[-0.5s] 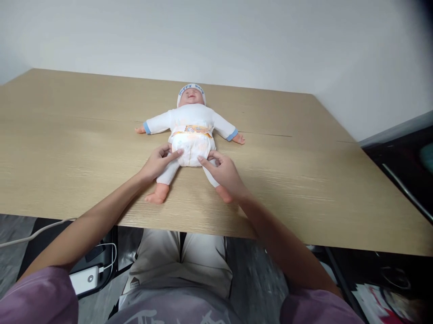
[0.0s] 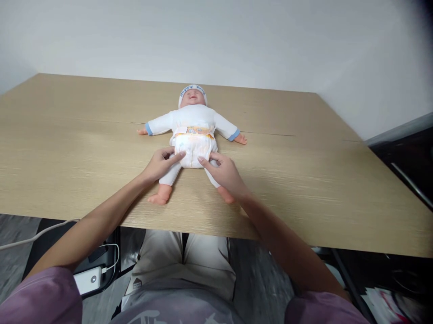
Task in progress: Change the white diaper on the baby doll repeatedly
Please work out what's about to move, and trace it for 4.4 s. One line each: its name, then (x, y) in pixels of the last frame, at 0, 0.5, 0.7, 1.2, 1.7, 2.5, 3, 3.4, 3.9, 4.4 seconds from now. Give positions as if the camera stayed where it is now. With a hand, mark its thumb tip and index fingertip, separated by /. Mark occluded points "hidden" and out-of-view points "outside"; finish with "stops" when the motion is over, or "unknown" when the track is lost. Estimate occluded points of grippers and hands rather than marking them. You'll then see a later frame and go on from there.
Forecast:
left hand: (188, 153)/(185, 159) (182, 144)/(180, 158) (187, 149)/(180, 161) (190, 153)/(187, 158) (189, 151)/(185, 157) (189, 165)/(189, 158) (186, 158)/(184, 154) (184, 144)/(182, 125) (194, 130)/(196, 127) (212, 146)/(212, 132)
right hand: (198, 156)/(199, 163) (200, 153)/(198, 155) (198, 155)/(198, 157) (195, 156)/(196, 156) (199, 156)/(200, 158) (197, 163)/(198, 160) (204, 167)/(206, 158) (216, 148)/(218, 132) (205, 131)/(213, 132) (218, 124)/(221, 135)

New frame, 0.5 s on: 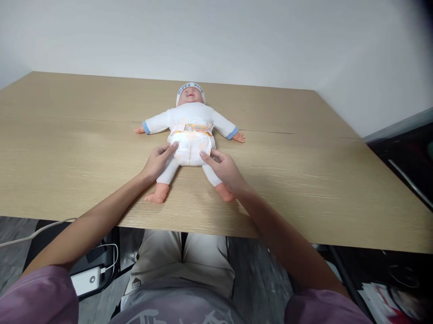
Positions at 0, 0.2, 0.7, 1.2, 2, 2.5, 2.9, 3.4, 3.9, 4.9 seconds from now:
left hand: (180, 143)/(178, 157) (185, 147)/(178, 159) (188, 152)/(185, 157) (187, 150)/(184, 156) (187, 164)/(188, 157) (184, 157)/(182, 152) (182, 142)/(180, 123) (192, 128)/(194, 125) (210, 144)/(210, 130) (208, 146)/(211, 125)
right hand: (198, 152)/(196, 154) (196, 153)/(197, 156) (193, 154)/(194, 155) (198, 154)/(198, 156) (195, 162)/(196, 159) (203, 165)/(204, 156) (214, 146)/(216, 131) (204, 130)/(211, 130) (217, 122)/(219, 133) (213, 147)/(201, 130)

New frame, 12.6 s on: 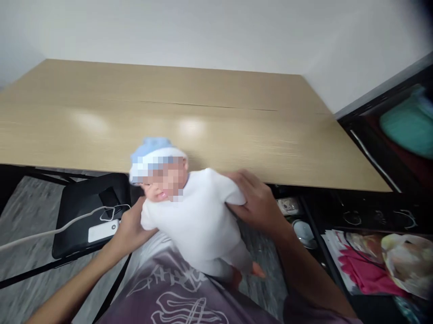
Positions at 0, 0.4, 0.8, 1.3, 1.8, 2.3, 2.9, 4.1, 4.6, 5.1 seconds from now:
baby doll in white outfit: (202, 225) (197, 176) (197, 174) (194, 136) (193, 114) (194, 115) (195, 114) (196, 113) (194, 109) (193, 105)
left hand: (161, 221)/(155, 204) (169, 164)/(162, 154) (170, 160)/(162, 151) (172, 128)/(163, 123) (175, 107)/(165, 102) (170, 107)/(163, 99) (164, 110)/(163, 100) (165, 109)/(162, 99) (167, 105)/(165, 93) (194, 214)/(197, 213)
right hand: (223, 192)/(215, 178) (224, 158)/(227, 155) (227, 162)/(230, 150) (217, 127)/(221, 123) (214, 110)/(218, 105) (218, 114)/(222, 107) (219, 113)/(224, 103) (219, 110)/(223, 101) (220, 107)/(229, 95) (220, 199)/(218, 194)

